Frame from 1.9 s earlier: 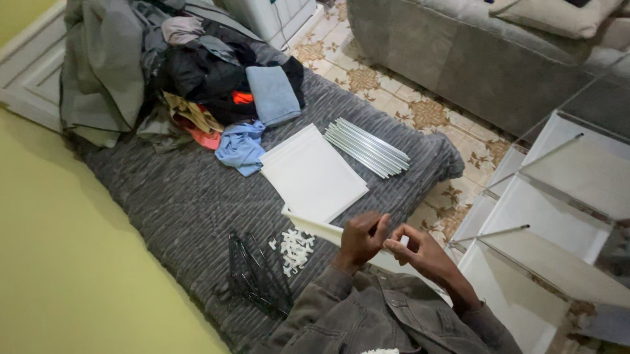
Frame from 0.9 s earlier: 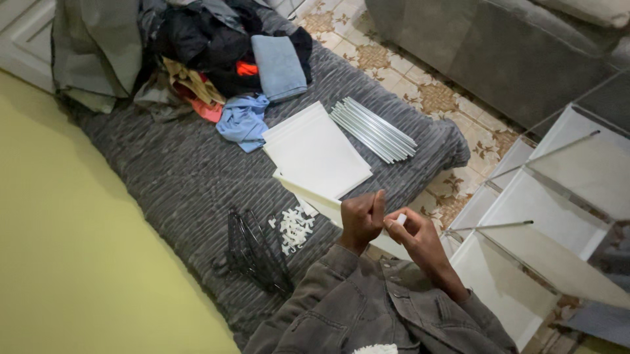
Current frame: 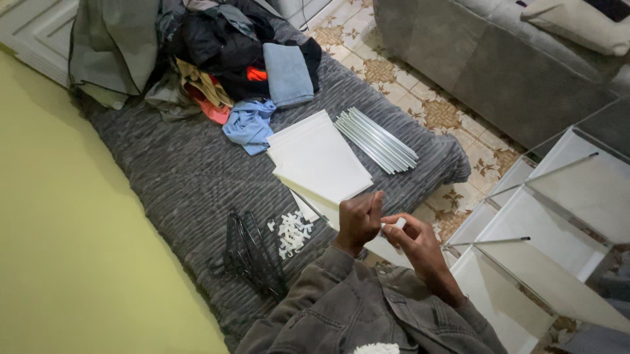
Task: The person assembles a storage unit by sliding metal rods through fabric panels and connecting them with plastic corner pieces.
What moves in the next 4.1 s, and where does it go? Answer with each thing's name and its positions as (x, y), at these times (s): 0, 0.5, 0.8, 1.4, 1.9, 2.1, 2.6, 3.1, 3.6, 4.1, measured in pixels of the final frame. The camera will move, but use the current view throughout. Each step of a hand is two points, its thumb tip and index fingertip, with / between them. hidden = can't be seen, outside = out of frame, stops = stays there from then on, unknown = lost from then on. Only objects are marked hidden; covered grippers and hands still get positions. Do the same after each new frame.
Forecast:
white fabric panel with rod frame: (325, 206) (331, 213) (326, 209) (314, 217) (310, 215) stops
metal rod with white corner connectors: (401, 231) (419, 219) (408, 223) (385, 208) (382, 208) (381, 205) (381, 201) (382, 198) (390, 210) (401, 214)
left hand: (381, 192)/(375, 208) (394, 220)/(394, 213) (386, 232)/(389, 219) (370, 212)/(370, 203) (365, 210)/(366, 203) (364, 209)/(364, 199) (362, 203)/(362, 195) (361, 204)/(361, 194) (368, 208)/(369, 201) (368, 207)/(371, 199)
right hand: (388, 228)/(381, 225) (411, 211)/(406, 217) (402, 213)/(399, 217) (372, 207)/(381, 202) (373, 210)/(378, 204) (369, 207)/(376, 201) (368, 206)/(377, 201) (365, 203)/(379, 201) (371, 213)/(390, 216) (374, 211)/(398, 220)

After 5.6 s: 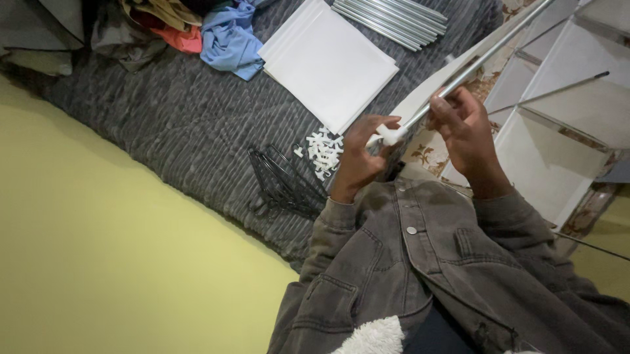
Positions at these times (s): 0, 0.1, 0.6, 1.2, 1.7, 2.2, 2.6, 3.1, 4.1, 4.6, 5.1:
white fabric panel with rod frame: (433, 88) (433, 88) (447, 76) (433, 65) (462, 57) (480, 52) (430, 75) (418, 76) (357, 149) (352, 184) (351, 185)
metal rod with white corner connectors: (471, 69) (471, 66) (450, 76) (438, 82) (419, 117) (402, 135) (404, 145) (418, 149) (460, 132) (447, 128) (439, 133)
left hand: (400, 142)/(398, 120) (404, 147)/(398, 121) (401, 160)/(395, 131) (390, 155)/(388, 144) (369, 160)/(372, 159) (372, 174)/(373, 166) (391, 169)/(383, 167) (408, 140)/(411, 125) (437, 134)/(435, 122) (431, 141)/(429, 132) (419, 140)/(416, 136)
right hand: (437, 100)/(433, 98) (433, 104)/(431, 102) (415, 119)/(415, 110) (413, 112)/(415, 97) (436, 105)/(433, 92) (444, 100)/(413, 116) (417, 120)/(396, 126) (418, 131)/(400, 131) (448, 130)/(452, 123) (432, 130)/(441, 117) (422, 146)/(432, 128)

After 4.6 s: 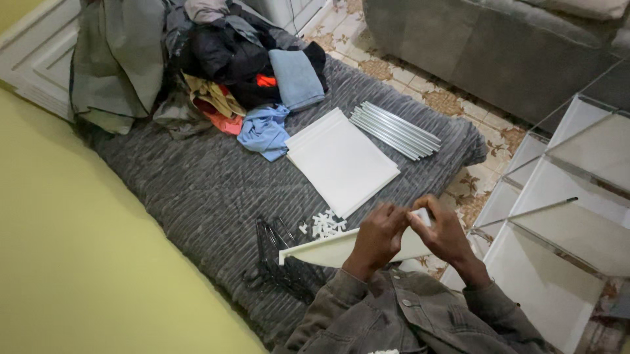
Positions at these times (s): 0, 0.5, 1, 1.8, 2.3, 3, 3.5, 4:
white fabric panel with rod frame: (340, 249) (339, 249) (334, 243) (338, 242) (344, 234) (336, 224) (324, 220) (320, 220)
metal rod with white corner connectors: (421, 218) (415, 219) (417, 224) (418, 222) (424, 224) (415, 224) (403, 222) (399, 220)
left hand: (407, 222)/(407, 215) (399, 219)/(396, 216) (402, 225)/(398, 218) (398, 224)/(400, 215) (409, 224)/(412, 213) (398, 219)/(400, 211) (387, 217)/(387, 207) (380, 216)/(382, 207)
right hand: (410, 217)/(417, 209) (400, 226)/(409, 214) (400, 228)/(413, 225) (398, 226)/(417, 226) (409, 228)/(418, 225) (400, 225)/(405, 223) (386, 220)/(397, 223) (379, 220)/(401, 227)

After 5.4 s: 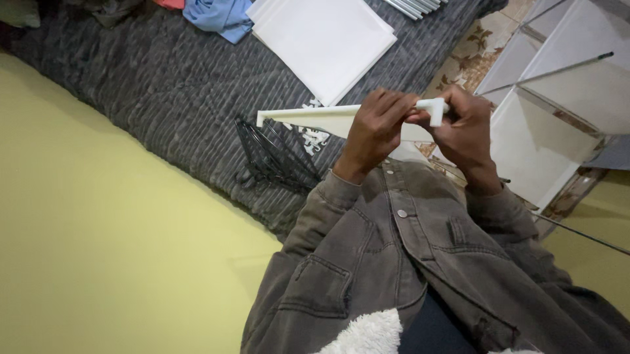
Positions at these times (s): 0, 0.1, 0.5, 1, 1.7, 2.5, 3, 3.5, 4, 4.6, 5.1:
white fabric panel with rod frame: (335, 121) (334, 120) (333, 120) (332, 122) (409, 76) (423, 83) (389, 95) (357, 70) (306, 82) (295, 96) (290, 98)
metal rod with white corner connectors: (436, 111) (437, 112) (441, 108) (455, 102) (430, 95) (416, 109) (394, 108) (360, 130) (335, 121) (290, 77) (286, 98)
left hand: (402, 113)/(414, 95) (404, 111)/(415, 95) (403, 110)/(415, 93) (401, 108)/(407, 91) (383, 110)/(379, 98) (402, 117)/(402, 99) (345, 127)/(341, 108) (310, 119)/(314, 111) (294, 140)/(299, 131) (285, 145)/(300, 143) (291, 143)/(299, 135)
right hand: (409, 115)/(436, 115) (408, 117)/(437, 117) (410, 114)/(438, 113) (423, 96)/(441, 104) (409, 90)/(426, 91) (406, 111)/(414, 104) (389, 100)/(384, 98) (348, 117)/(341, 95) (345, 108)/(345, 97) (300, 68)/(309, 65) (315, 59)/(314, 63)

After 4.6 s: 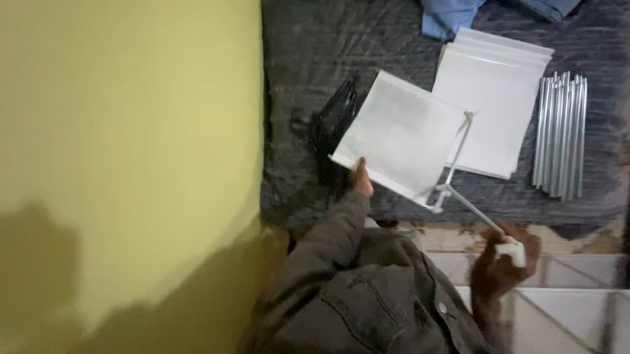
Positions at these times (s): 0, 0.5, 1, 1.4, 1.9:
white fabric panel with rod frame: (402, 138) (401, 139) (437, 151) stops
metal rod with white corner connectors: (476, 212) (441, 194) (440, 199) (479, 204) (587, 226)
left hand: (359, 160)/(364, 170) (370, 173)/(376, 173) (444, 201)/(454, 196) (497, 211)/(504, 215) (606, 269)/(611, 285)
right hand: (496, 231)/(495, 227) (496, 222)/(488, 215) (509, 232)/(496, 225) (558, 264)/(534, 244) (586, 308)/(571, 291)

